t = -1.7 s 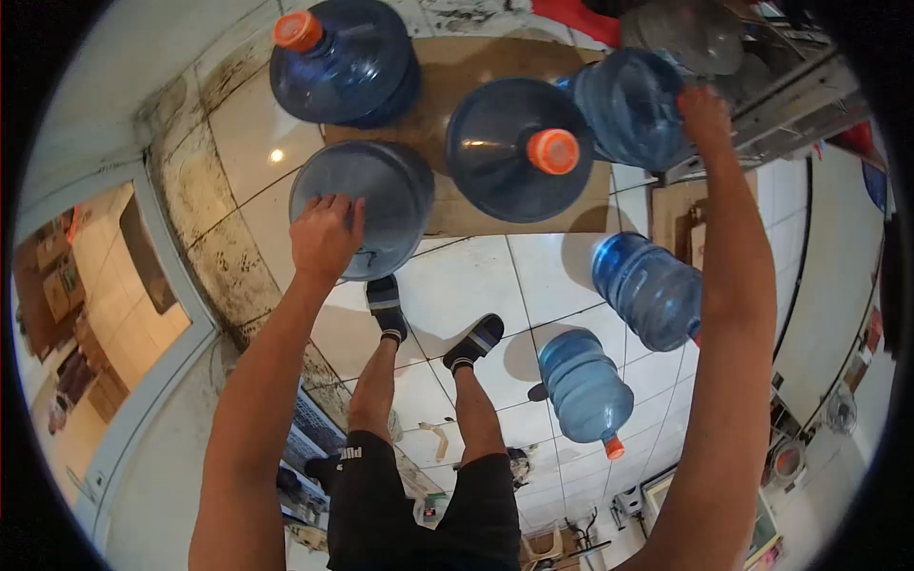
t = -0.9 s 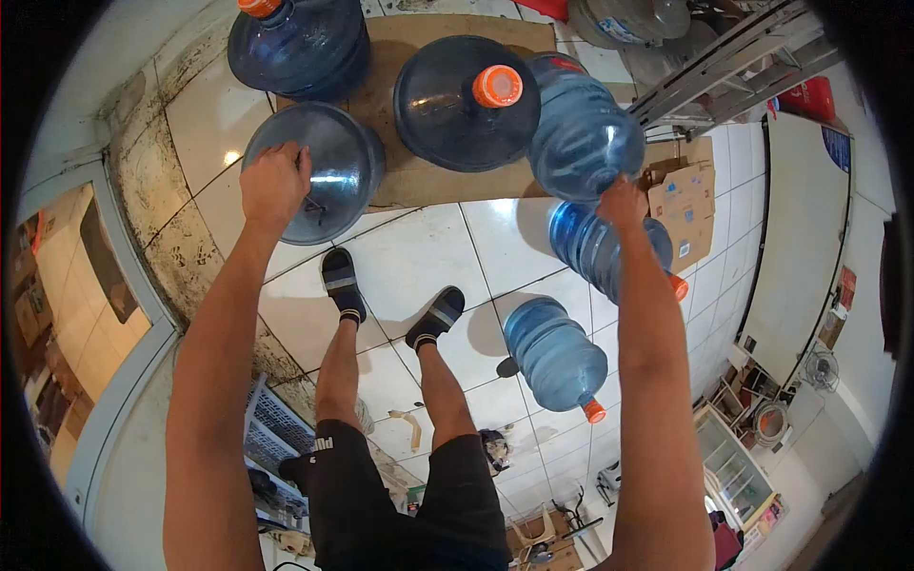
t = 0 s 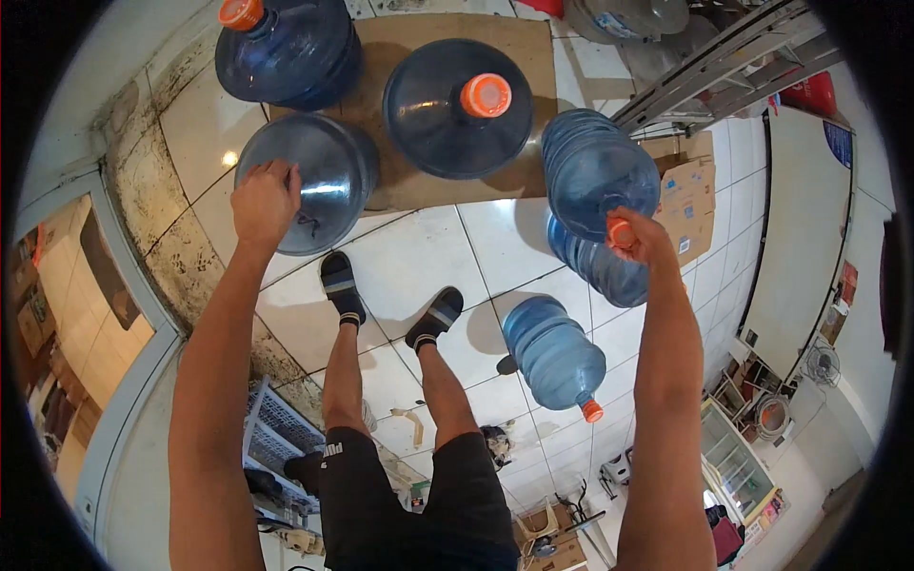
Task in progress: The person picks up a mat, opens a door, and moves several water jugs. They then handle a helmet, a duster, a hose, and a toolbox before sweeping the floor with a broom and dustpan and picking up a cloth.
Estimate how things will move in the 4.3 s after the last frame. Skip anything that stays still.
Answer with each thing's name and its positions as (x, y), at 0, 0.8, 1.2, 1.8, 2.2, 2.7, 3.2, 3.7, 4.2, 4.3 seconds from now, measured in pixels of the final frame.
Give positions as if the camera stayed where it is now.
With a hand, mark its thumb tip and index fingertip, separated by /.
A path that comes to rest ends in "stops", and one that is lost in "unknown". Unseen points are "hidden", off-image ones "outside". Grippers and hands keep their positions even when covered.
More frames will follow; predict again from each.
blue water jug with orange cap: (457, 108) (457, 108) (457, 108) (457, 108) (457, 108) (450, 109) (464, 180) (484, 270) (542, 321) (548, 318)
left hand: (293, 168)/(283, 177) (293, 169)/(282, 180) (293, 173)/(281, 179) (292, 175)/(281, 180) (296, 173)/(285, 181) (297, 170)/(287, 178) (293, 179)/(279, 183) (307, 178)/(290, 183) stops
right hand: (610, 212)/(611, 223) (623, 215)/(631, 211) (582, 241)/(592, 235) (620, 230)/(627, 227) (658, 189)/(670, 173) (458, 102)/(475, 97) (469, 256)/(479, 253) (432, 325)/(423, 323) (564, 361)/(554, 353) (577, 351)/(570, 346)

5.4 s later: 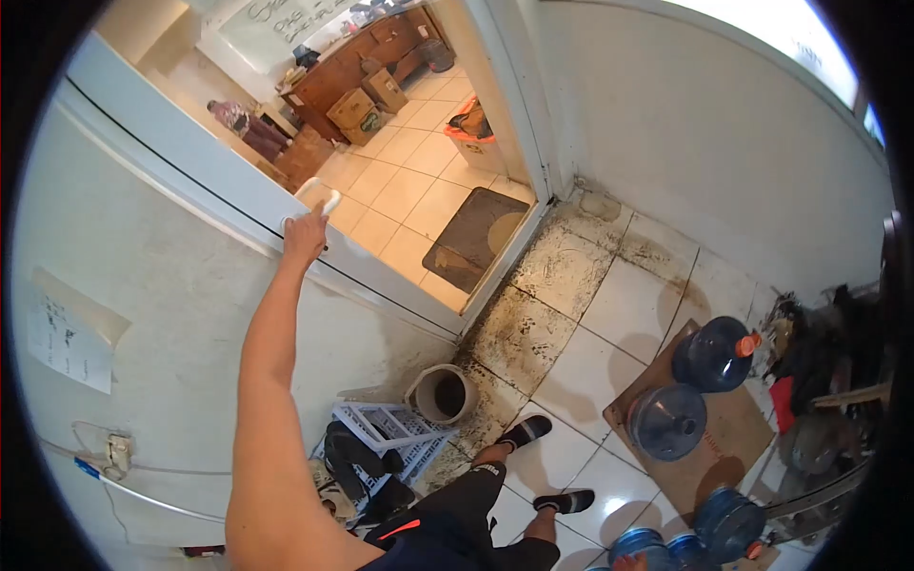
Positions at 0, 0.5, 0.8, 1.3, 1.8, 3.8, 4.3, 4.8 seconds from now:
uncapped empty water jug: (667, 421) (667, 421) (667, 421) (667, 421) (667, 421) (623, 409) (620, 405) (616, 402)
glass door with white frame: (364, 143) (346, 112) (365, 111) (403, 111) (427, 147) (482, 194) (482, 200) (482, 204)
right hand: (636, 543)/(634, 543) (621, 530)/(620, 528) unknown

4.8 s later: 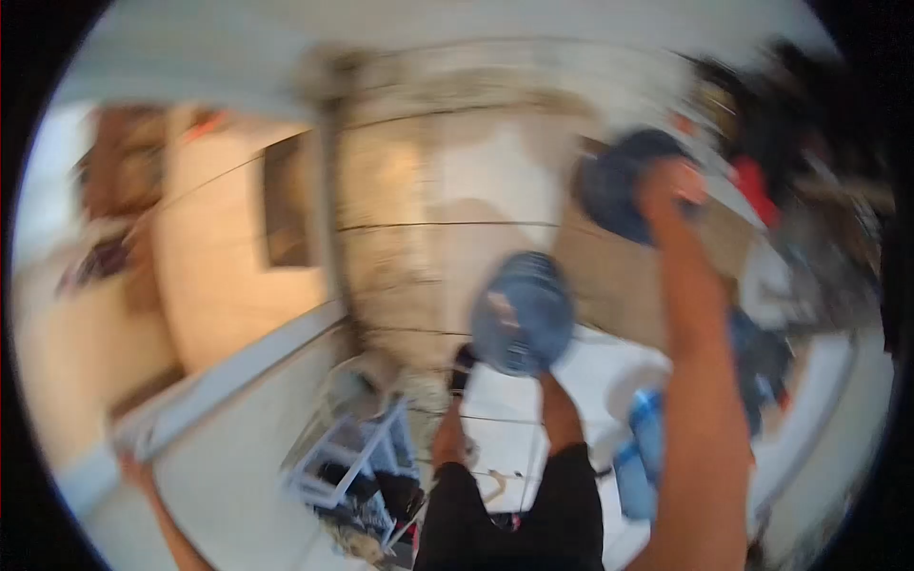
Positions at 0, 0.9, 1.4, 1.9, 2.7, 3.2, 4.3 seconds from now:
uncapped empty water jug: (523, 314) (523, 314) (523, 314) (523, 314) (532, 315) (523, 310) (602, 465)
dark blue water jug with orange cap: (636, 186) (654, 256) (670, 316) (673, 361) (702, 395) stops
glass door with white frame: (186, 257) (87, 308) (157, 276) (303, 289) (303, 289) (303, 289) hidden
left hand: (139, 454)/(128, 447) (122, 447)/(109, 427) (124, 439)/(108, 426) (224, 372)/(199, 354) (540, 384)/(551, 349) (524, 369)/(530, 342) (598, 513)/(609, 511)
right hand: (661, 180)/(673, 179) (652, 331)/(662, 326) (641, 366)/(636, 368) (651, 395)/(645, 392) (725, 431)/(724, 422) (649, 449)/(638, 441) (496, 533)/(493, 531)

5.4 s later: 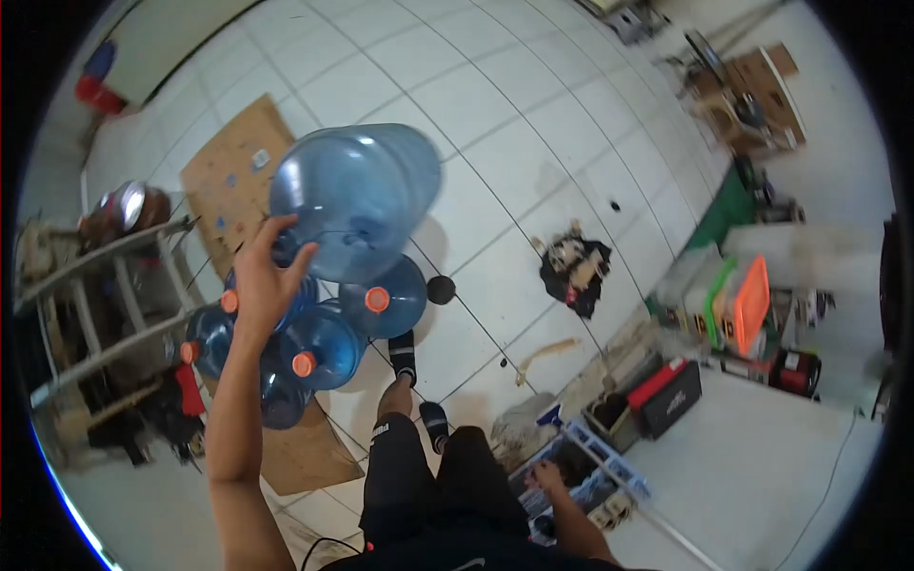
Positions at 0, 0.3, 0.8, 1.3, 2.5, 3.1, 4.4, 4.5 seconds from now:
uncapped empty water jug: (353, 200) (324, 213) (323, 236) stops
left hand: (309, 247)/(291, 221) (306, 207)/(294, 196) (313, 235)/(301, 215) (321, 331)/(315, 311) (402, 543)/(397, 533) (395, 455)/(389, 439) (571, 289)/(559, 275) (728, 282)/(728, 256)
right hand: (533, 464)/(529, 469) (521, 464)/(521, 468) (510, 475)/(509, 481) (527, 475)/(524, 478) (567, 404)/(564, 398) (571, 465)/(568, 467) (599, 310)/(600, 304) (656, 268)/(638, 252)

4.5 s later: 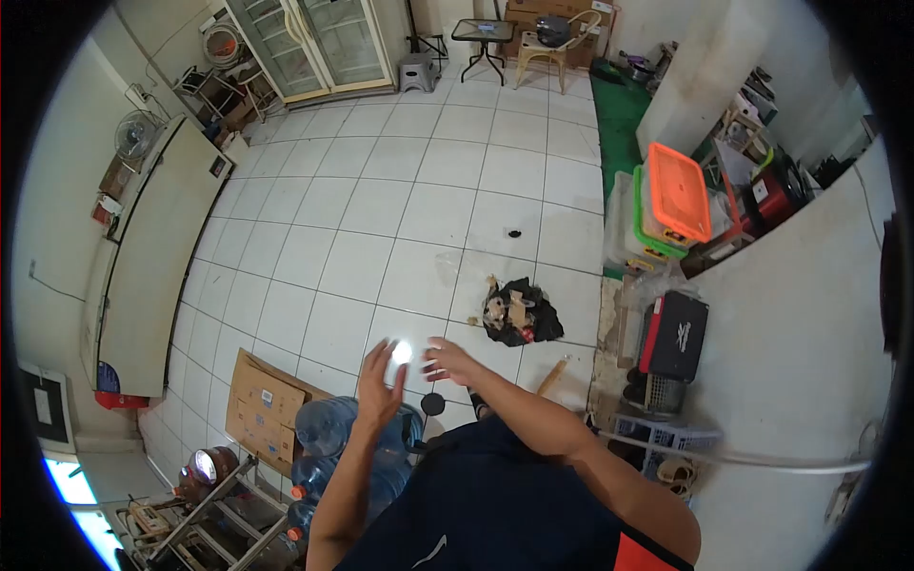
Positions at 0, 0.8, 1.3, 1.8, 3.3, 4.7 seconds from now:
green broom with metal handle: hidden hidden (606, 51) (606, 51) (602, 38) (592, 87)
gray dustpan with orange handle: hidden hidden hidden (602, 62) (602, 62) (627, 75)
left hand: (404, 366)/(397, 347) (429, 109)/(447, 121) (483, 55)/(487, 67) (517, 54)/(513, 60) outside (659, 20)/(655, 22)
right hand: (425, 355)/(426, 342) (444, 153)/(450, 143) (585, 172)/(583, 176) (608, 63)/(607, 67) (641, 4)/(639, 7) (619, 20)/(618, 19)

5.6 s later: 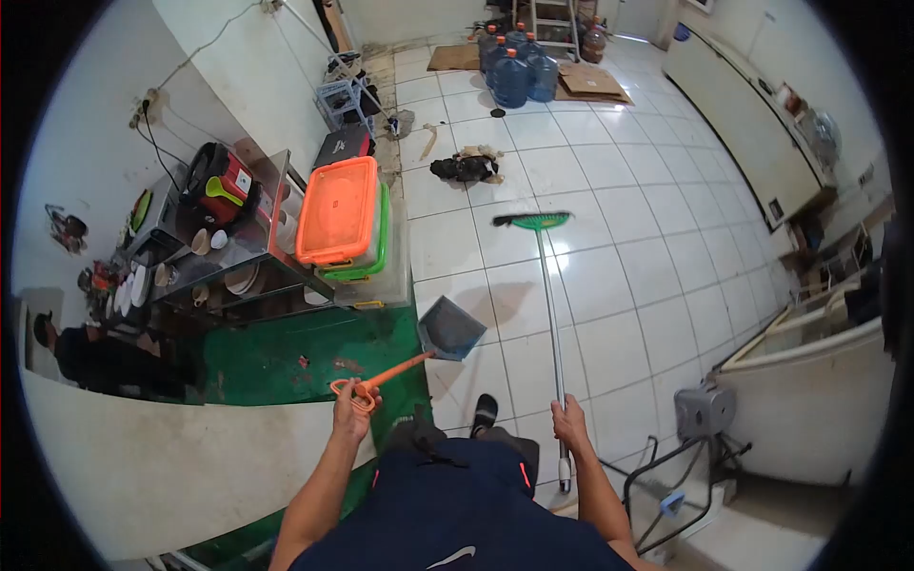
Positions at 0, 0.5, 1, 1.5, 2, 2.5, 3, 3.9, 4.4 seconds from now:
green broom with metal handle: (551, 321) (492, 153) (422, 101) (445, 70) (447, 63) (435, 34) (438, 4) outside outside
gray dustpan with orange handle: (441, 335) (447, 236) (418, 180) (391, 149) (406, 112) (409, 74) (395, 53) (401, 34) (415, 32)
curved cardboard strip: (430, 140) (430, 140) (430, 140) (464, 107) (476, 116) (476, 116) hidden hidden hidden
left hand: (351, 381)/(358, 381) (371, 206)/(377, 211) (363, 115)/(369, 119) (351, 66)/(356, 71) (349, 39)/(354, 43) (362, 15)/(367, 17) outside/(369, 2) outside outside
right hand: (555, 402)/(562, 399) (530, 217)/(537, 226) (452, 124)/(454, 128) (479, 84)/(482, 88) (464, 75)/(467, 80) (444, 48)/(444, 53) (440, 13)/(439, 17) (450, 4)/(445, 6) outside

